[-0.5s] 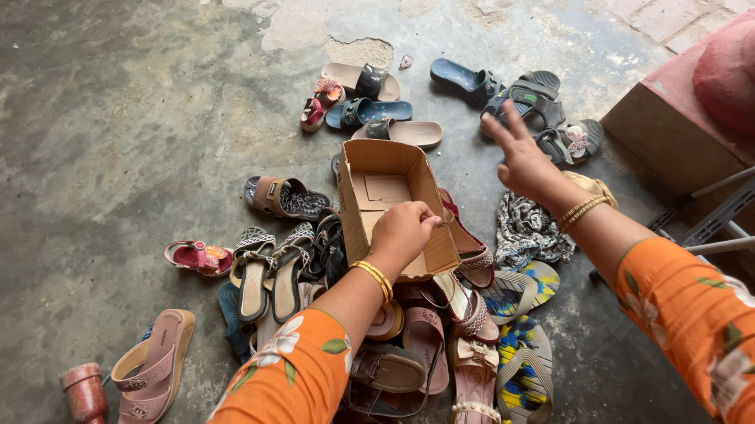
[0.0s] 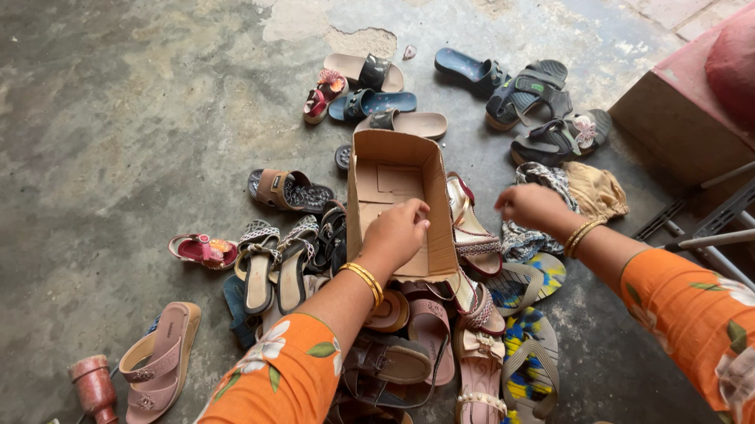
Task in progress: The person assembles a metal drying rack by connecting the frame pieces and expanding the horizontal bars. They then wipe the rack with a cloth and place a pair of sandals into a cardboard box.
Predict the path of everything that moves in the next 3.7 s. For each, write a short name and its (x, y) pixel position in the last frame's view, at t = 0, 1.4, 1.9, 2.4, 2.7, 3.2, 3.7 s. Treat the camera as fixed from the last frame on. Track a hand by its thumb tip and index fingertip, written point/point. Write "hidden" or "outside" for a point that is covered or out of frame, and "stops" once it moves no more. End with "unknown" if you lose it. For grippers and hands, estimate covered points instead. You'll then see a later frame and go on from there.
open cardboard box: (399, 203) (377, 212) (390, 225) (392, 240) (371, 260) (368, 270) (359, 258)
pair of maroon heeled sandals: (474, 257) (459, 251) (480, 188) (473, 214) (352, 296) (310, 293) (296, 322)
left hand: (427, 224)/(425, 213) (333, 212)/(334, 179) (347, 228)/(337, 192) (359, 259)/(341, 207) (333, 282)/(317, 230) (345, 293)/(327, 261) (329, 270)/(319, 270)
right hand: (505, 210)/(497, 206) (443, 284)/(453, 272) (505, 180)/(502, 175) (550, 126)/(512, 151) (411, 211)/(389, 229) (340, 225)/(340, 245) (344, 330)/(352, 286)

